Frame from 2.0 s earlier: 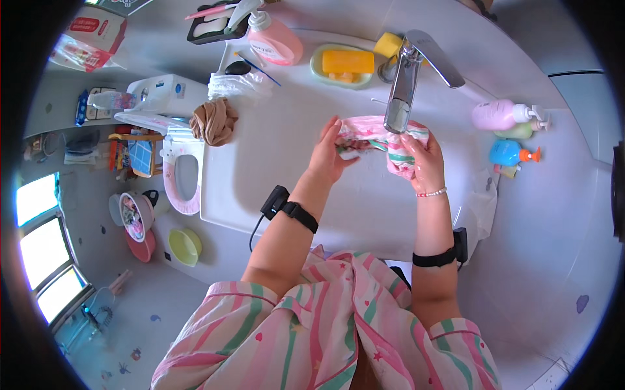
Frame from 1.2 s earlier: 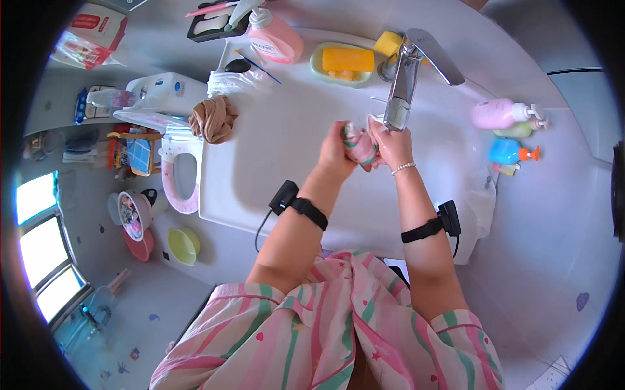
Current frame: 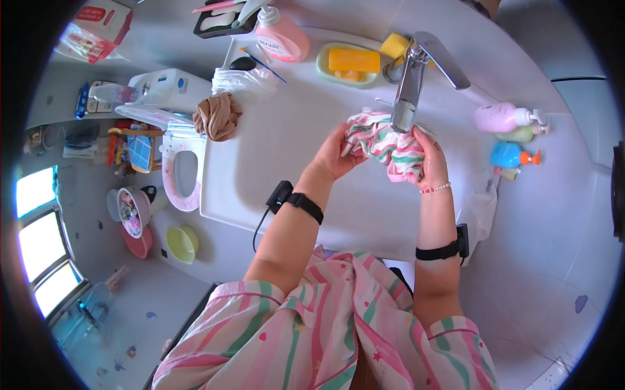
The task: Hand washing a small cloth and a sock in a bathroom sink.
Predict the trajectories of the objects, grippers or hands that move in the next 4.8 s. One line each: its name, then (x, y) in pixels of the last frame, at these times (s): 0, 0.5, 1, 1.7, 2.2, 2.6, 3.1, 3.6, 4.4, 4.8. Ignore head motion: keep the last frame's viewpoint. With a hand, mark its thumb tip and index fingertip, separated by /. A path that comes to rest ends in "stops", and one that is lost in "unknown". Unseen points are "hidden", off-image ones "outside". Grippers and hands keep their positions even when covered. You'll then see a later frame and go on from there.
pink, green and white striped cloth: (384, 142) (388, 146) (379, 149) (386, 137) (366, 147) (356, 150) (389, 144) (365, 147) (355, 136) (355, 147)
left hand: (355, 121)/(367, 123) (360, 118)/(381, 120) (376, 128)/(388, 128) (358, 118)/(359, 119) (359, 126)/(373, 119) (356, 116)/(364, 117) (340, 118)/(351, 114) (364, 132)/(379, 126) (338, 135)/(351, 130) (341, 148)/(350, 143)
right hand: (416, 131)/(410, 128) (406, 135)/(399, 130) (381, 131)/(391, 122) (410, 134)/(417, 114) (366, 141)/(375, 129) (350, 152)/(359, 146) (433, 131)/(416, 127) (357, 142)/(371, 132) (397, 116)/(374, 113) (394, 114)/(376, 112)

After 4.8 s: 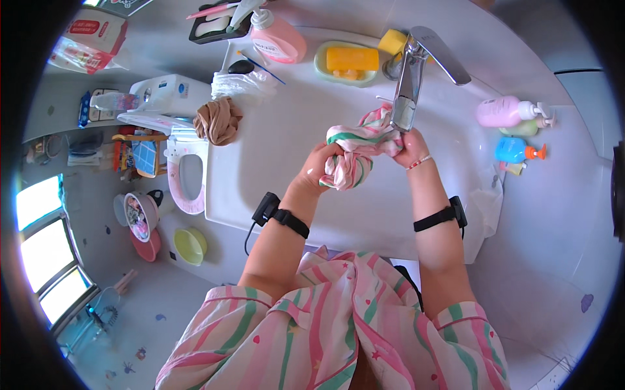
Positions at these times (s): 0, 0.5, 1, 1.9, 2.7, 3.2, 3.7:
pink, green and white striped cloth: (358, 146) (358, 148) (360, 146) (348, 138) (352, 140) (358, 140) (346, 147)
left hand: (344, 148)/(353, 143) (349, 134)/(357, 121) (357, 122)/(372, 124) (334, 116)/(352, 110) (340, 121)/(350, 116) (352, 119)/(365, 123) (360, 134)/(367, 135)
right hand: (396, 112)/(378, 111) (379, 121)/(369, 112) (360, 160)/(362, 131) (386, 136)/(372, 129) (375, 119)/(369, 107) (364, 146)/(361, 134) (350, 137)/(355, 130)

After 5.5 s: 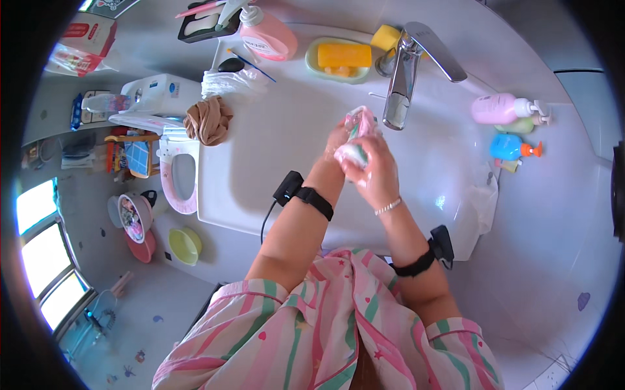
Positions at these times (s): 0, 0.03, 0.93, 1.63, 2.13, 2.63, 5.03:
pink, green and white striped cloth: (356, 139) (356, 137) (362, 144) (377, 144) (371, 140) (381, 148) (373, 150)
left hand: (353, 117)/(364, 112) (354, 117)/(364, 111) (367, 115)/(378, 115) (358, 118)/(367, 118) (355, 108)/(376, 111) (370, 121)/(385, 130) (359, 118)/(372, 125)
right hand: (349, 159)/(354, 135) (350, 150)/(357, 129) (352, 150)/(361, 142) (394, 132)/(390, 133) (374, 148)/(368, 132) (390, 126)/(394, 130) (376, 123)/(379, 131)

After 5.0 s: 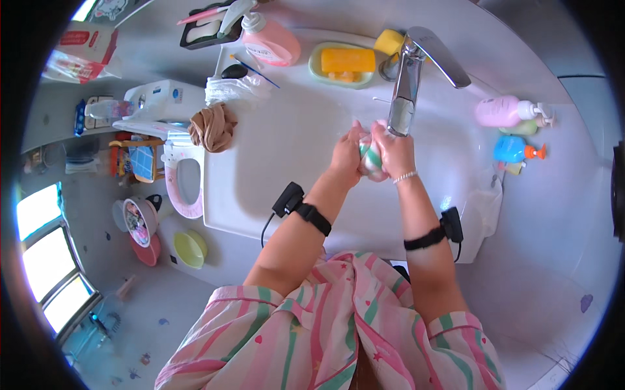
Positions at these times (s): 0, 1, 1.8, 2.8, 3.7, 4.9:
pink, green and white striped cloth: (371, 155) (344, 140) (348, 151) (349, 154) (337, 145) (356, 154)
left hand: (356, 123)/(370, 129) (325, 145)/(335, 114) (340, 133)/(351, 126) (340, 123)/(351, 126) (317, 146)/(328, 136) (349, 124)/(363, 129)
right hand: (374, 128)/(376, 136) (389, 129)/(372, 124) (361, 142)/(357, 125) (357, 120)/(358, 124) (373, 131)/(370, 122) (371, 126)/(365, 129)

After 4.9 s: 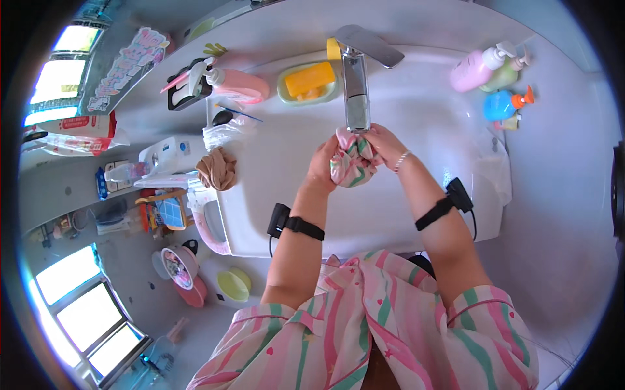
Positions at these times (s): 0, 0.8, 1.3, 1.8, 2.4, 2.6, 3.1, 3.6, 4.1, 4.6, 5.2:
pink, green and white striped cloth: (353, 159) (335, 163) (338, 159) (365, 153) (345, 162) (360, 153) (363, 156) (347, 147) (375, 138) (365, 171) (363, 188)
left hand: (337, 133)/(353, 134) (323, 146)/(342, 145) (334, 136)/(351, 134) (326, 131)/(348, 125) (344, 131)/(353, 126) (341, 128)/(355, 129) (336, 131)/(358, 129) (328, 140)/(353, 147) (363, 106)/(383, 98) (350, 143)/(369, 135) (348, 178)/(366, 166)
right hand: (358, 130)/(356, 133) (322, 193)/(319, 170) (328, 172)/(329, 165) (362, 155)/(368, 137) (343, 168)/(346, 153) (366, 132)/(370, 132) (358, 165)/(358, 137) (350, 158)/(355, 138) (385, 141)/(393, 123) (376, 222)/(375, 195) (385, 162)/(351, 156)

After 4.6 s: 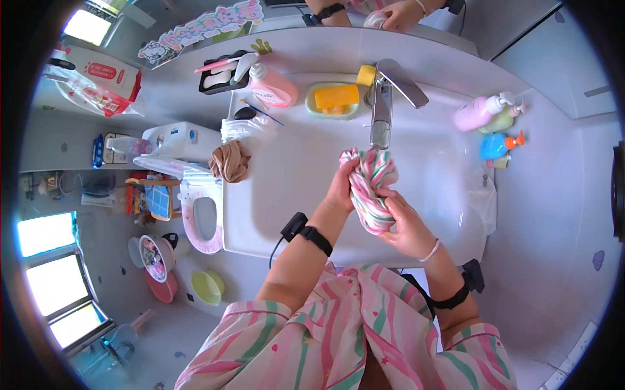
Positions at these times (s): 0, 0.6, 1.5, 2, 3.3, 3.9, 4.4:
pink, green and white striped cloth: (372, 185) (370, 199) (353, 188) (353, 201) (348, 220) (334, 217) (350, 223)
left hand: (361, 160)/(378, 155) (358, 188)/(372, 181) (353, 189)/(357, 182) (354, 207)/(360, 204) (370, 246)/(373, 242) (351, 249)/(353, 247) (367, 244)/(371, 238)
right hand: (378, 231)/(381, 206) (397, 176)/(366, 168) (364, 164)/(361, 163) (358, 179)/(347, 182) (329, 214)/(328, 221) (313, 189)/(311, 217) (327, 220)/(327, 223)

